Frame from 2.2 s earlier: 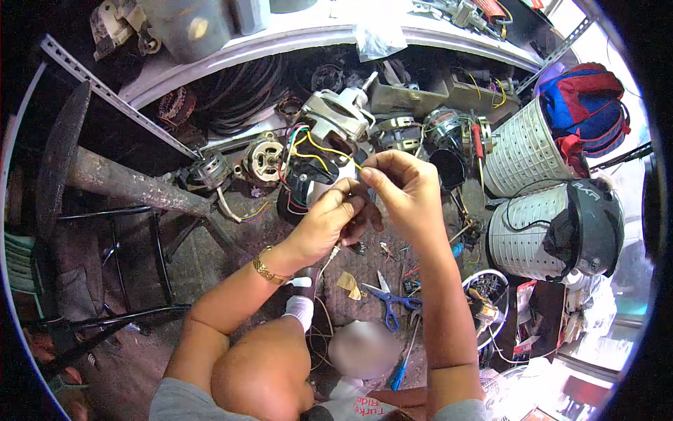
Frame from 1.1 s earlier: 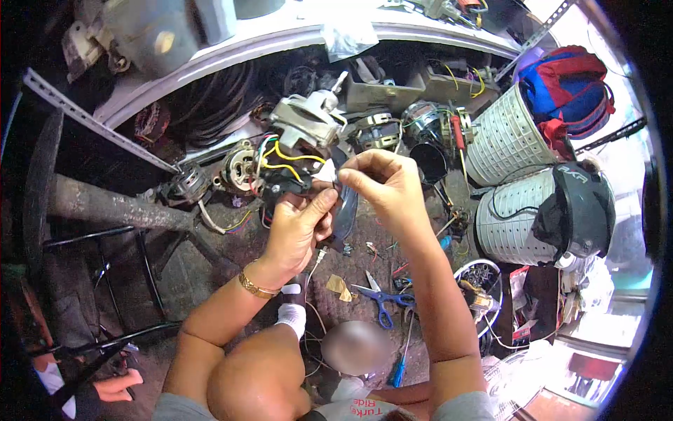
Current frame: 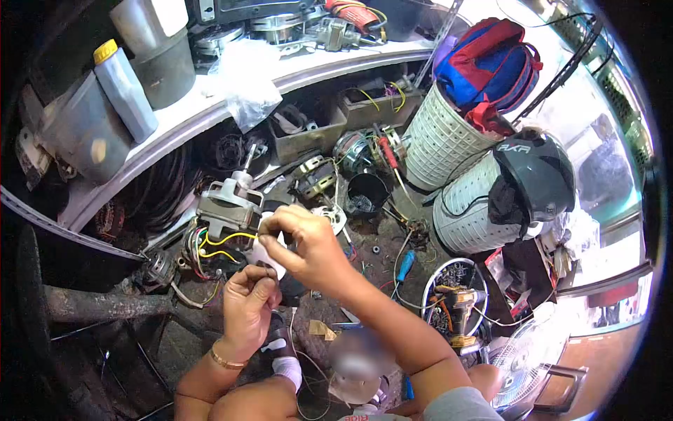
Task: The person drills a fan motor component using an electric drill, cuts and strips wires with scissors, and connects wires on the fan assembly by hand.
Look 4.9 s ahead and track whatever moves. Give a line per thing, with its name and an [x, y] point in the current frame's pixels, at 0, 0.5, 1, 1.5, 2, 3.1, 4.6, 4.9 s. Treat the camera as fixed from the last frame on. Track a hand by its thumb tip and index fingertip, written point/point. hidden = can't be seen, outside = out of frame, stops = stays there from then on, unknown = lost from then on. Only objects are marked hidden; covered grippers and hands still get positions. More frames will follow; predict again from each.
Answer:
small black capacitor with leads: hidden hidden [306, 285] [303, 287] [292, 299] [291, 305] stops
left hand: [270, 280]/[270, 276] [267, 250]/[271, 244] [256, 241]/[264, 240] [252, 232]/[262, 239] [241, 235]/[254, 244] [250, 248]/[255, 253] [259, 251]/[259, 248] [260, 250]/[260, 248]
right hand: [266, 244]/[269, 234] [274, 231]/[274, 221] [271, 230]/[274, 222] [271, 235]/[269, 224] [284, 243]/[256, 233] [280, 229]/[266, 222] [276, 238]/[279, 222] [272, 247]/[271, 237]

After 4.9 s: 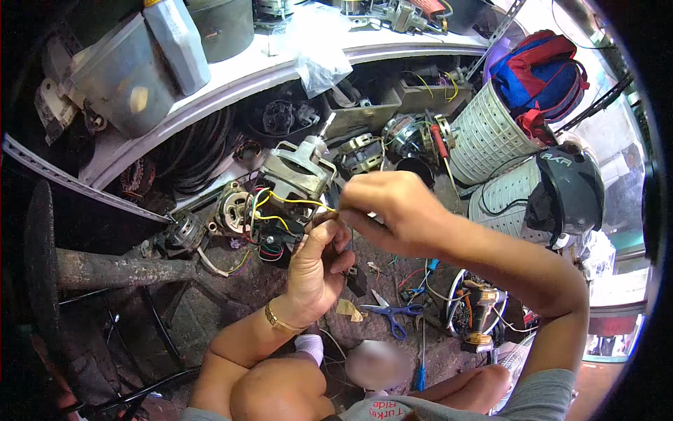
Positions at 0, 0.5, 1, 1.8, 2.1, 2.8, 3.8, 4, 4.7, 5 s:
yellow motor wire: [303, 201] [305, 201] [304, 201] [307, 201] [309, 201] [308, 202] [308, 203] [309, 201] [282, 199] [299, 199]
yellow motor wire: [276, 217] [276, 217] [276, 217] [276, 217] [276, 217] [276, 217] [276, 217] [276, 217] [272, 222] [297, 211]
small black capacitor with leads: [356, 283] [357, 282] [356, 281] [359, 281] [363, 279] [367, 278] [362, 269] hidden hidden hidden
left hand: [332, 223]/[331, 220] [330, 224]/[332, 220] [329, 225]/[331, 219] [332, 221]/[335, 219] [340, 220]/[342, 219] [337, 218]/[338, 219] [343, 228]/[337, 222] [355, 243]/[344, 220] [355, 265]/[345, 255] [342, 262]/[333, 253]
right hand: [348, 220]/[348, 210] [362, 221]/[357, 202] [349, 210]/[350, 215] [369, 216]/[361, 199] [350, 208]/[359, 210] [349, 209]/[347, 211] [345, 222]/[349, 220] [345, 216]/[347, 214] [297, 229]/[298, 213] [333, 210]/[331, 198]

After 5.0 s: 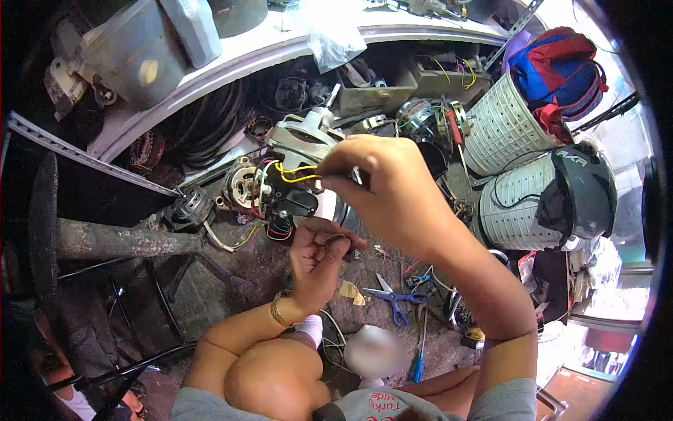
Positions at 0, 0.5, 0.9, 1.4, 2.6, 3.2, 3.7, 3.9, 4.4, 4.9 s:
yellow motor wire: [299, 179] [306, 180] [284, 194] [284, 194] [302, 176] [294, 176] [287, 188] [282, 188] [274, 185] [300, 166]
small black capacitor with leads: hidden [349, 254] [346, 256] hidden [326, 275] [292, 236] [289, 246] [283, 247] hidden hidden
left hand: [345, 239]/[336, 229] [352, 221]/[356, 221] [350, 220]/[351, 217] [368, 237]/[362, 238] [324, 223]/[330, 212] [324, 219]/[321, 216] [319, 226]/[314, 225] [314, 226]/[309, 226] [317, 235]/[313, 236] [308, 190]/[313, 184]
right hand: [337, 182]/[335, 170] [345, 186]/[347, 176] [359, 213]/[346, 185] [363, 212]/[371, 207] [336, 180]/[339, 171] [347, 187]/[347, 178] [318, 197]/[324, 186] [309, 193]/[315, 182] [294, 210]/[305, 189] [323, 179]/[324, 174]

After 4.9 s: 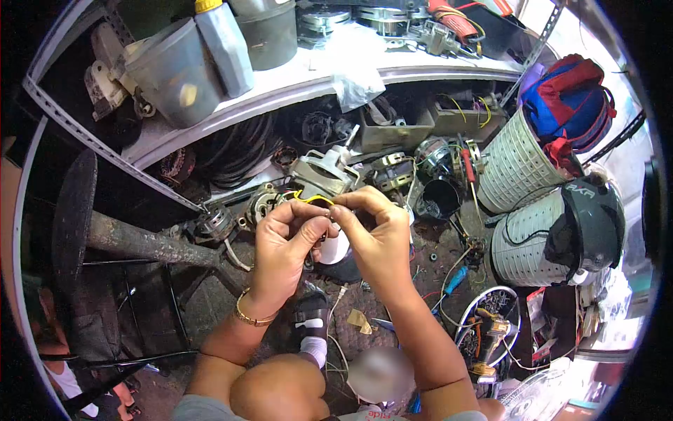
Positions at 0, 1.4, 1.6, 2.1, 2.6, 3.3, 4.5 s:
left hand: [322, 217]/[327, 213] [331, 227]/[330, 225] [330, 226]/[329, 225] [331, 235]/[333, 226] [336, 234]/[333, 227] [338, 232]/[336, 224] [335, 230]/[329, 215]
right hand: [336, 209]/[337, 205] [355, 237]/[343, 217] [354, 227]/[341, 209] [349, 227]/[350, 215] [343, 219]/[354, 236] [361, 239]/[347, 221] [336, 219]/[347, 233]

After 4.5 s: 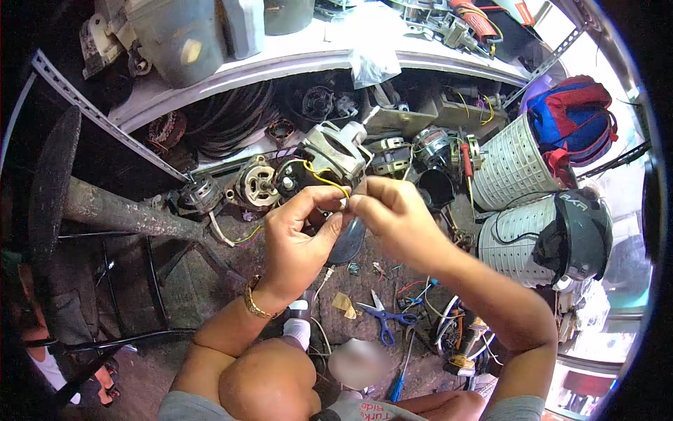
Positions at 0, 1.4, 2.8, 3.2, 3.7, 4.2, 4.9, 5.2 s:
small black capacitor with leads: hidden [313, 221] hidden hidden [309, 223] [318, 237] [332, 258] [348, 240]
left hand: [346, 211]/[342, 194] [345, 215]/[342, 204] [343, 214]/[341, 209] [345, 215]/[342, 205] [346, 213]/[341, 207] [349, 218]/[319, 205] [356, 273]/[324, 247] [355, 287]/[346, 266]
right hand: [351, 198]/[360, 215] [352, 200]/[356, 218] [355, 198]/[352, 211] [355, 207]/[349, 210] [355, 205]/[352, 205] [349, 211]/[341, 215] [357, 221]/[359, 221] [357, 214]/[362, 210]

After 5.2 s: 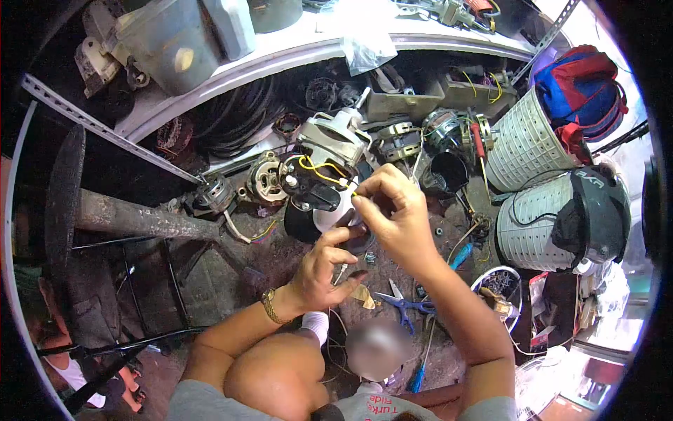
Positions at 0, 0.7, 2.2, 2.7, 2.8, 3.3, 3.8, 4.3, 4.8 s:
fan assembly with exposed motor: [327, 161] [330, 167] [329, 171] [347, 186] [349, 187] [374, 213] stops
yellow motor wire: [329, 179] [354, 209] stops
small black capacitor with leads: [352, 228] [378, 228] [378, 228] [378, 228] [378, 228] [378, 228] [378, 228] hidden hidden
bundle of red, green and white wires: hidden [293, 182] [293, 182] [293, 182] [293, 182] [390, 288] [509, 344] [557, 377] [566, 363]
left hand: [363, 276]/[352, 255] [305, 210]/[307, 201] [360, 210]/[348, 202] [375, 225]/[361, 211] [372, 220]/[358, 210] [347, 266]/[345, 251] [450, 319]/[452, 307] [519, 341]/[507, 336] [526, 322]/[526, 319]
right hand: [358, 202]/[363, 197] [401, 200]/[396, 189] [422, 187]/[420, 169] [399, 273]/[399, 260] [391, 272]/[391, 260] [370, 275]/[358, 271] [421, 309]/[413, 301] [527, 333]/[558, 312] [529, 331]/[549, 319]

